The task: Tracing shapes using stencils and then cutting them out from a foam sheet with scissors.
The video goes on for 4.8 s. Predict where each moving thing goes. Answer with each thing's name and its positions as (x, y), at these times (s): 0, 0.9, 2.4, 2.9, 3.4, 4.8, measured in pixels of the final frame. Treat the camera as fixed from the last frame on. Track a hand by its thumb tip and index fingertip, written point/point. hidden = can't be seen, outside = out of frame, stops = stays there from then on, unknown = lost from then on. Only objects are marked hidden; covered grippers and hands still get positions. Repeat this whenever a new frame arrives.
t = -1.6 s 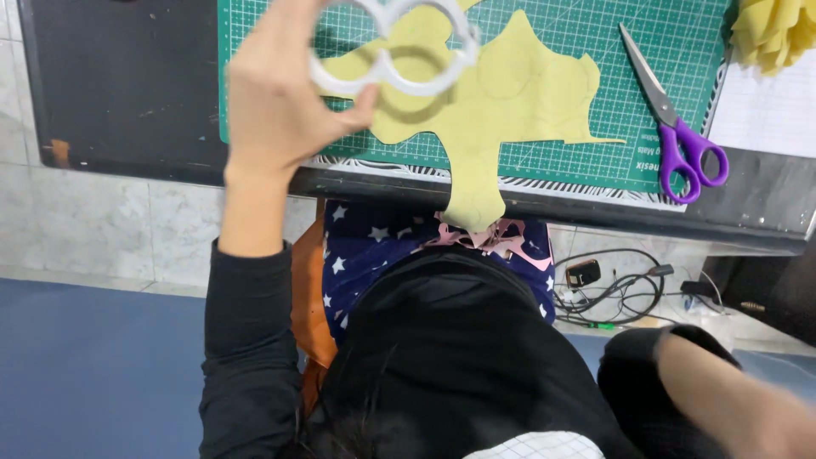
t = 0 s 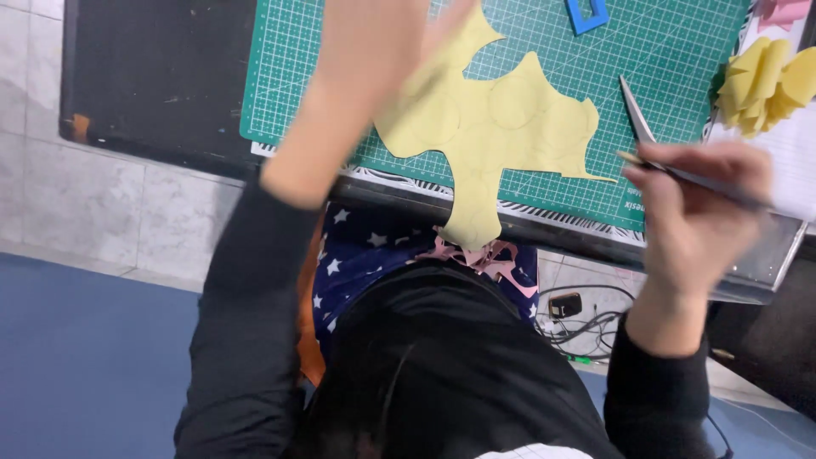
black pencil: (699, 181) (574, 62) (589, 53) (645, 110) (637, 123) (518, 12)
left hand: outside/(427, 7) (454, 172)/(450, 126) (457, 172)/(453, 125) (456, 174)/(454, 124) (457, 179)/(455, 129) (454, 179)/(450, 131)
right hand: (653, 167)/(701, 149) (466, 100)/(492, 86) (483, 91)/(504, 83) (531, 124)/(563, 115) (524, 135)/(552, 128) (420, 59)/(445, 48)

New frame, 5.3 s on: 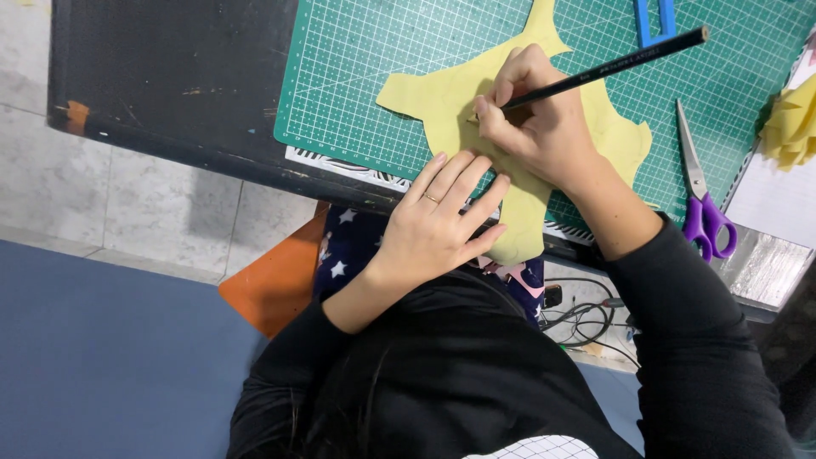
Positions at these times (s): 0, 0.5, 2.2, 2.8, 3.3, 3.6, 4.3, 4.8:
black pencil: (589, 77) (593, 72) (685, 74) (590, 150) (594, 166) (581, 185) (524, 181) (524, 182)
red bow-shaped stencil: hidden hidden (681, 16) (548, 92) (561, 85) (539, 106) (474, 115) (475, 116)
left hand: (503, 219)/(504, 176) (504, 218)/(506, 174) (449, 155)/(455, 121) (525, 108)/(536, 40) (410, 93)/(397, 34) (379, 125)/(365, 85) (450, 109)/(466, 69) (456, 113)/(472, 75)
right hand: (482, 105)/(506, 98) (485, 94)/(509, 92) (636, 52)/(692, 3) (544, 124)/(602, 98) (561, 126)/(624, 101) (542, 146)/(605, 136) (477, 157)/(530, 139) (487, 152)/(532, 146)

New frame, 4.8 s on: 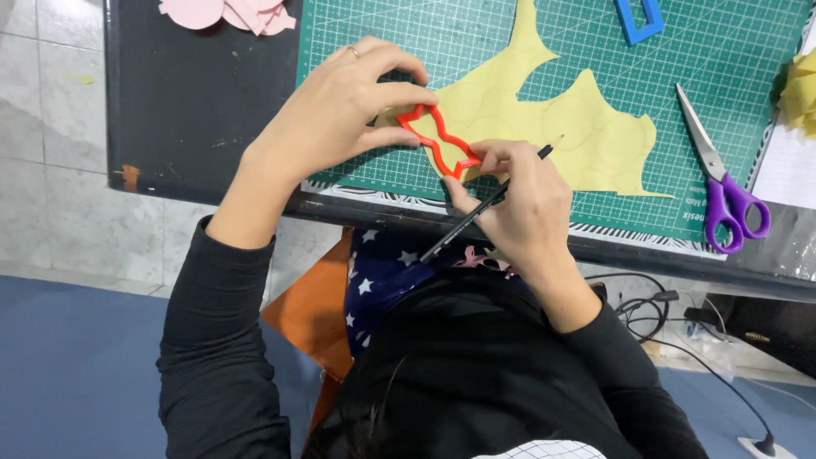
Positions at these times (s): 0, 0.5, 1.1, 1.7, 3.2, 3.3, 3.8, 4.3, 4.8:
black pencil: (492, 199) (504, 204) (509, 205) (510, 209) (511, 213) (535, 208) (554, 128) (527, 149) (539, 138)
left hand: (420, 140)/(428, 104) (423, 142)/(433, 107) (429, 149)/(439, 113) (429, 150)/(441, 114) (428, 139)/(441, 109) stops
right hand: (455, 173)/(492, 164) (461, 182)/(500, 175) (468, 187)/(504, 183) (471, 191)/(505, 186) (467, 198)/(500, 175) (496, 193)/(503, 170) (462, 139)/(491, 126) (443, 133)/(473, 132) (455, 125)/(483, 124)

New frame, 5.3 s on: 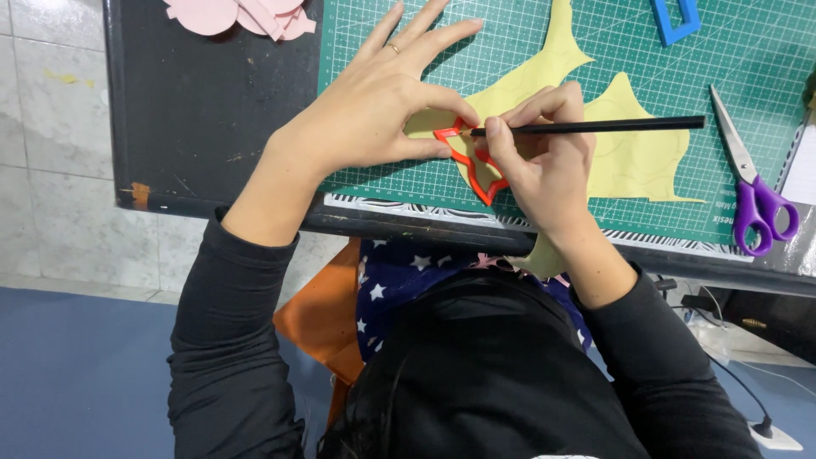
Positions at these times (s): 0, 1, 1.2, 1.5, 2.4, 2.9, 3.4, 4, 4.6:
black pencil: (581, 128) (537, 237) (565, 236) (573, 212) (579, 151) (596, 157) (546, 92) (555, 91) (679, 161)
right hand: (490, 123)/(523, 119) (483, 176)/(503, 186) (505, 179)/(522, 188) (511, 178)/(530, 185) (492, 145)/(520, 143) (505, 171)/(530, 166) (493, 162)/(509, 155) (506, 156)/(520, 144) (560, 160)/(588, 150)

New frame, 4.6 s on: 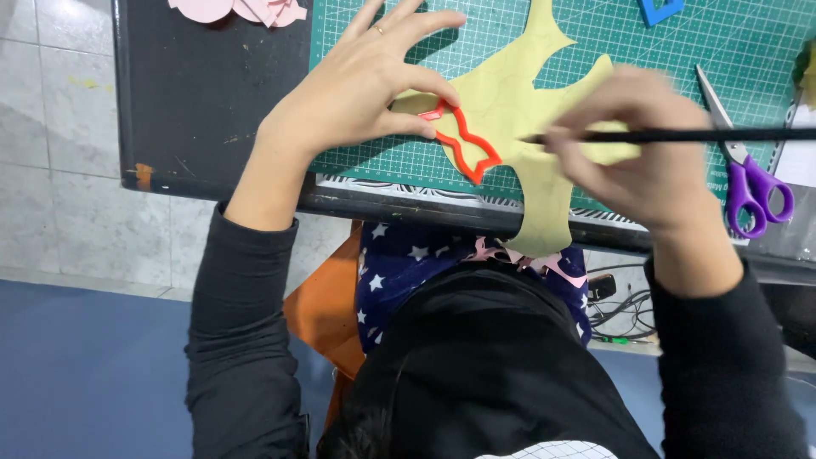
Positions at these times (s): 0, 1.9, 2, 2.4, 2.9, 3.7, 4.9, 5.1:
black pencil: (669, 135) hidden (703, 39) (809, 221) (774, 257) (616, 133) stops
red bow-shaped stencil: (459, 140) hidden hidden hidden hidden hidden outside outside
blue rectangular stencil: (660, 5) hidden hidden (803, 142) (753, 195) (569, 98) (563, 84) (564, 84)
left hand: (433, 137)/(449, 100) (442, 130)/(438, 103) (446, 170)/(443, 147) (497, 228)/(502, 202) (485, 194)/(488, 164) (528, 136)/(522, 92) (523, 98)/(532, 57) (521, 97)/(531, 66)

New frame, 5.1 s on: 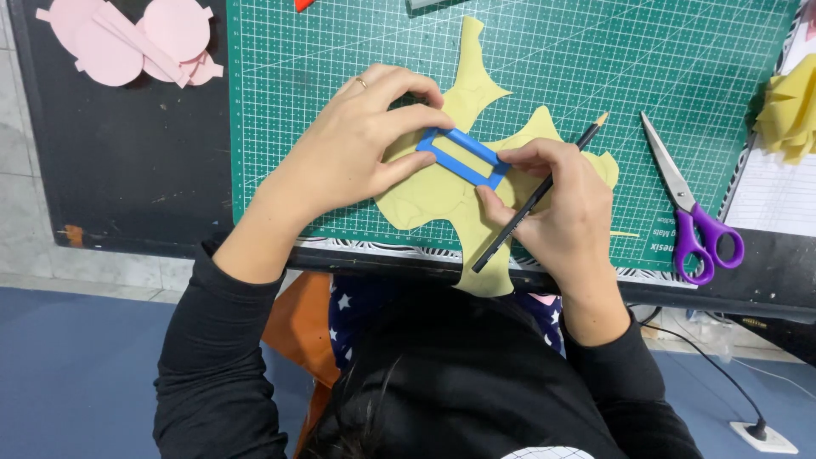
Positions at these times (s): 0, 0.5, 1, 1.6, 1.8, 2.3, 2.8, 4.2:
black pencil: (539, 193) (557, 188) (607, 236) (530, 218) (515, 206) (548, 191) (561, 181) (613, 156)
blue rectangular stencil: (463, 154) (463, 157) (466, 165) (457, 167) (453, 169) (459, 173) (461, 173) (396, 342)
left hand: (436, 157)/(443, 128) (454, 173)/(468, 142) (457, 177)/(471, 148) (453, 183)/(466, 154) (447, 179)/(458, 160) (452, 186)/(464, 156) (455, 186)/(464, 159) (379, 359)/(392, 328)
right hand: (483, 187)/(519, 150) (495, 194)/(522, 146) (540, 197)/(576, 203) (478, 186)/(497, 193) (459, 177)/(478, 181) (481, 173)/(513, 172) (512, 186)/(524, 174) (530, 191)/(560, 134)

